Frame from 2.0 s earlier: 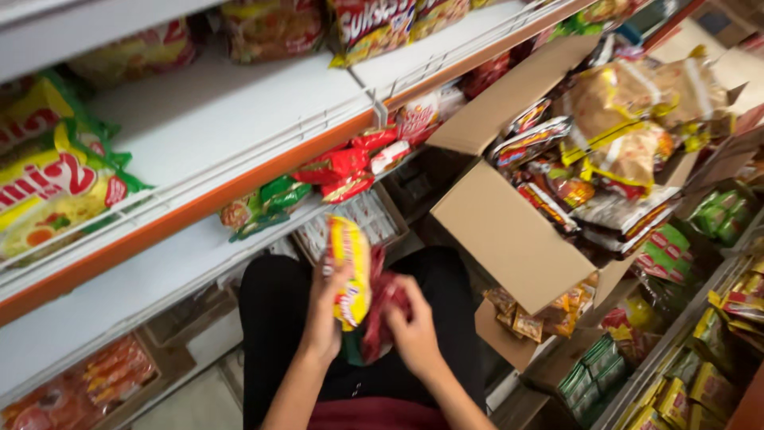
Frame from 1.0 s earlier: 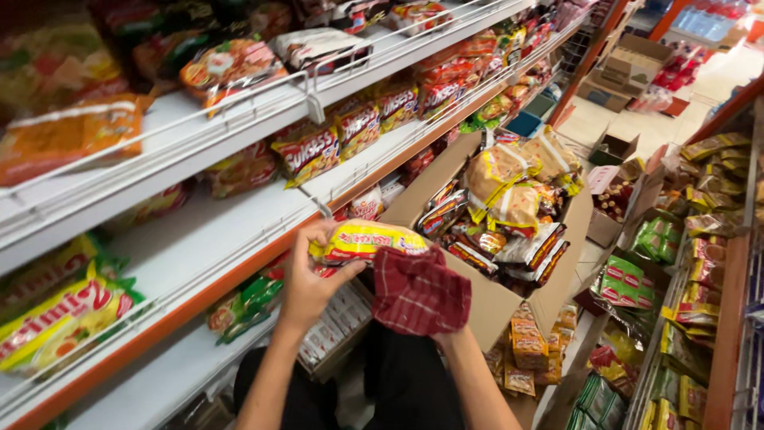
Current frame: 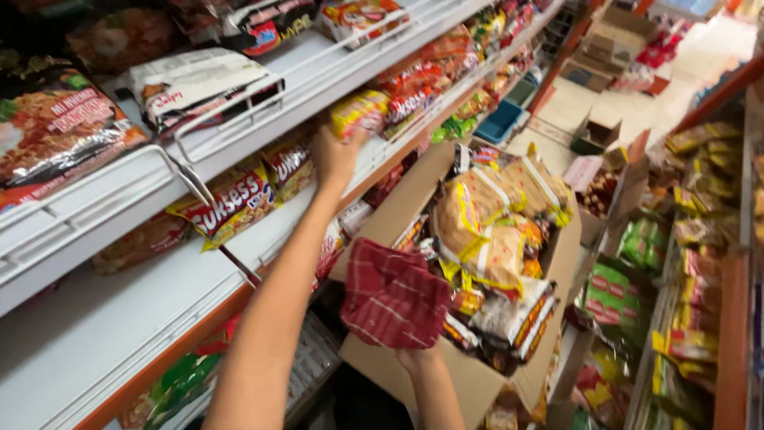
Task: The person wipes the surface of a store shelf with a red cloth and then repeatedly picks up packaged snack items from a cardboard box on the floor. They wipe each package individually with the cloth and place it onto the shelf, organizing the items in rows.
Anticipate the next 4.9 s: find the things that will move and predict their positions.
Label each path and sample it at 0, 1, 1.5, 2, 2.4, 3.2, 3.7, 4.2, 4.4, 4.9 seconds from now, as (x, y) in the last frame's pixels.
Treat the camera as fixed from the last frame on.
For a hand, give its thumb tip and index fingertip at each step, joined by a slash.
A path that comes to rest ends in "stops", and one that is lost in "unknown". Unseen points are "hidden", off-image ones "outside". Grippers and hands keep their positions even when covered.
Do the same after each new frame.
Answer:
red checked cloth: (395, 295) (494, 368) (446, 422) outside outside outside outside outside outside outside
yellow Suksess noodle packet: (359, 115) (368, 159) stops
yellow Suksess noodle packet: (463, 213) (462, 177) (429, 301) outside outside outside outside outside outside outside
left hand: (365, 130)/(340, 126) (463, 222)/(461, 203) (389, 319)/(383, 312) outside outside outside outside outside outside outside
right hand: (423, 299)/(402, 281) (530, 388)/(513, 358) (491, 428)/(443, 405) outside outside outside outside outside outside outside

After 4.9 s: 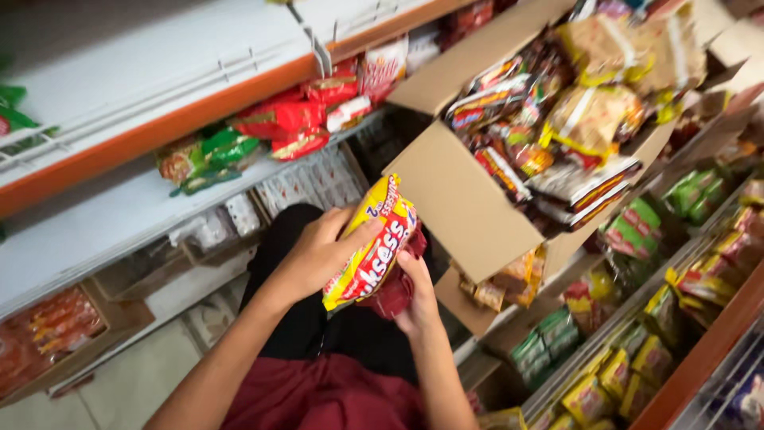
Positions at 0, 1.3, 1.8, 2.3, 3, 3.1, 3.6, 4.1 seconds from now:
red checked cloth: (398, 281) (463, 194) (528, 229) (534, 241) (457, 181) (434, 184) (413, 213) (399, 205)
yellow Suksess noodle packet: (372, 245) hidden outside outside outside outside hidden hidden
yellow Suksess noodle packet: (587, 119) (587, 119) (587, 119) (574, 122) (499, 222) (479, 223) (380, 220) (370, 236)
right hand: (403, 253)/(393, 228) (476, 200)/(479, 187) (542, 237)/(542, 226) (550, 252)/(549, 240) (513, 238)/(485, 207) (490, 233)/(462, 206) (399, 225)/(409, 201) (397, 227)/(404, 197)

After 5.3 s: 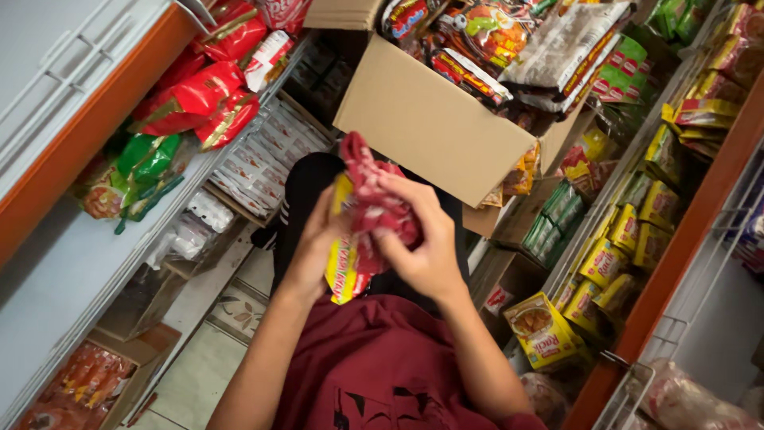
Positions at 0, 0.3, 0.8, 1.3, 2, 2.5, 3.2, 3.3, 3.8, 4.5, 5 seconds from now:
red checked cloth: (380, 205) (370, 219) (371, 224) (382, 193) (428, 217) (368, 213) (367, 140) (369, 134) (382, 121) (516, 53) (519, 44)
yellow Suksess noodle packet: (344, 245) (335, 215) (349, 205) (350, 214) (370, 209) (317, 204) hidden hidden outside outside outside
left hand: (349, 214)/(352, 177) (327, 186)/(358, 175) (329, 175)/(365, 172) (344, 176)/(378, 180) (341, 185)/(330, 159) (331, 220)/(316, 170) outside outside outside outside outside
right hand: (382, 233)/(386, 185) (365, 255)/(374, 203) (364, 259)/(375, 215) (380, 233)/(387, 191) (435, 197)/(397, 179) (365, 217)/(376, 183) (382, 149)/(380, 119) (388, 140)/(388, 109) (407, 124)/(401, 91) (534, 75)/(533, 43) (543, 78)/(532, 49)

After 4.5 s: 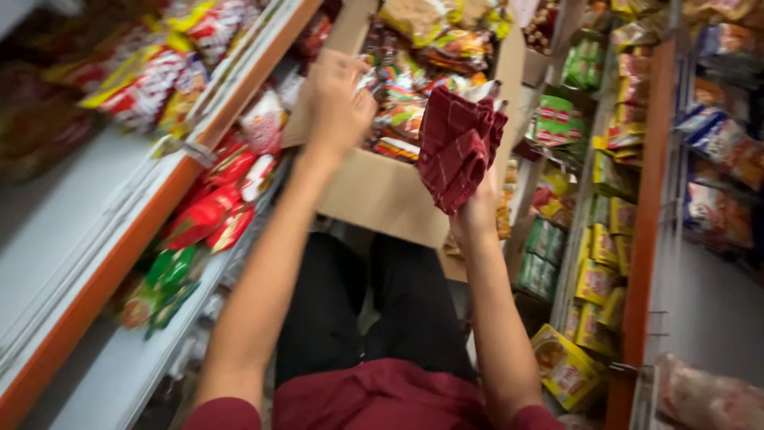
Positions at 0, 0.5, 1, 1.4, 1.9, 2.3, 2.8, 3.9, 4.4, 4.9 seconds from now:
red checked cloth: (460, 146) (463, 136) (444, 177) (420, 232) (336, 285) (332, 320) (404, 306) (358, 335) (395, 259) (358, 196)
yellow Suksess noodle packet: (418, 17) outside (466, 0) (380, 217) (252, 312) (222, 318) (310, 299) (251, 298) (154, 321) outside
left hand: (363, 97)/(361, 72) (425, 30)/outside (413, 95)/(430, 48) (400, 294)/(391, 253) (309, 290)/(305, 258) (267, 296)/(289, 263) (319, 280)/(316, 261) (269, 295)/(272, 265) (334, 284)/(247, 227) (270, 226)/(225, 194)
right hand: (476, 159)/(471, 135) (489, 156)/(475, 137) (477, 187)/(452, 171) (425, 222)/(391, 213) (340, 306)/(329, 262) (348, 353)/(332, 313) (386, 310)/(369, 285) (367, 336)/(364, 301) (407, 239)/(363, 239) (370, 164)/(327, 173)

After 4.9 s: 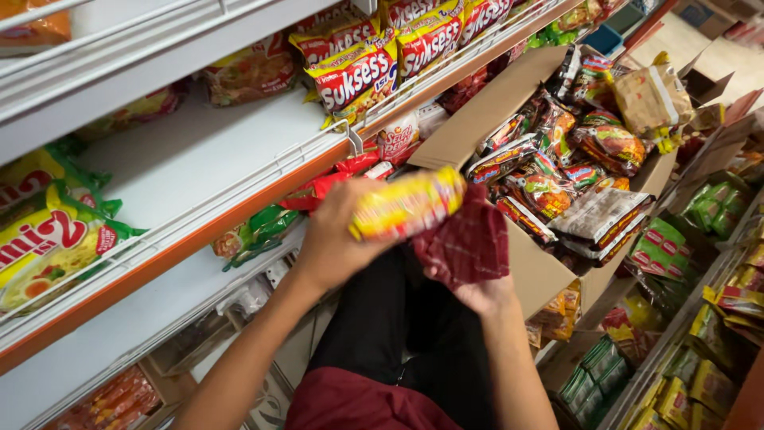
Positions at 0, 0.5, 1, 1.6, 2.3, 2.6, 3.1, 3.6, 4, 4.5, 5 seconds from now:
red checked cloth: (466, 239) (456, 228) (477, 228) (550, 266) (563, 245) (481, 241) (426, 261) (388, 288) (460, 301) (446, 312) (399, 297)
yellow Suksess noodle packet: (408, 204) (404, 29) hidden hidden hidden hidden hidden hidden hidden hidden hidden
yellow Suksess noodle packet: (653, 99) (653, 99) (653, 99) (610, 99) (624, 143) (533, 228) (424, 250) (386, 253) (422, 280) (418, 260) (385, 243)
left hand: (397, 231)/(382, 188) (407, 45)/(396, 36) (369, 74)/(348, 47) (592, 147)/(601, 78) (546, 196)/(567, 134) (476, 298)/(494, 222) (397, 268)/(389, 238) (366, 270)/(391, 265) (389, 273)/(411, 268) (427, 287)/(380, 232) (370, 248)/(396, 244)
right hand: (491, 218)/(447, 208) (490, 224)/(460, 215) (516, 236)/(485, 220) (594, 291)/(570, 260) (618, 284)/(579, 237) (510, 271)/(475, 237) (411, 278)/(429, 247) (384, 318)/(400, 274) (466, 296)/(442, 286) (447, 316)/(445, 285) (398, 330)/(411, 293)

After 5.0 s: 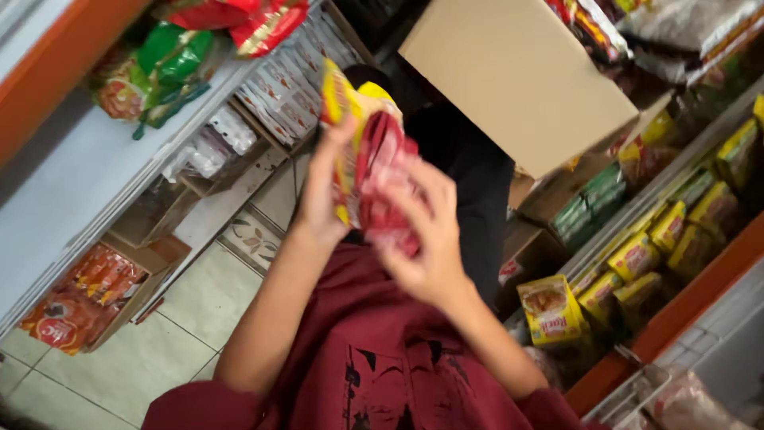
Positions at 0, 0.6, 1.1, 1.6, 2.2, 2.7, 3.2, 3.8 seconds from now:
red checked cloth: (388, 182) outside outside outside outside outside hidden hidden
yellow Suksess noodle packet: (350, 134) (189, 148) (191, 59) outside hidden hidden hidden hidden
left hand: (341, 123)/(380, 111) (162, 132)/(193, 96) (188, 57)/(144, 8) outside outside outside outside outside
right hand: (385, 232)/(400, 187) outside (307, 129)/(323, 5) outside outside outside outside outside

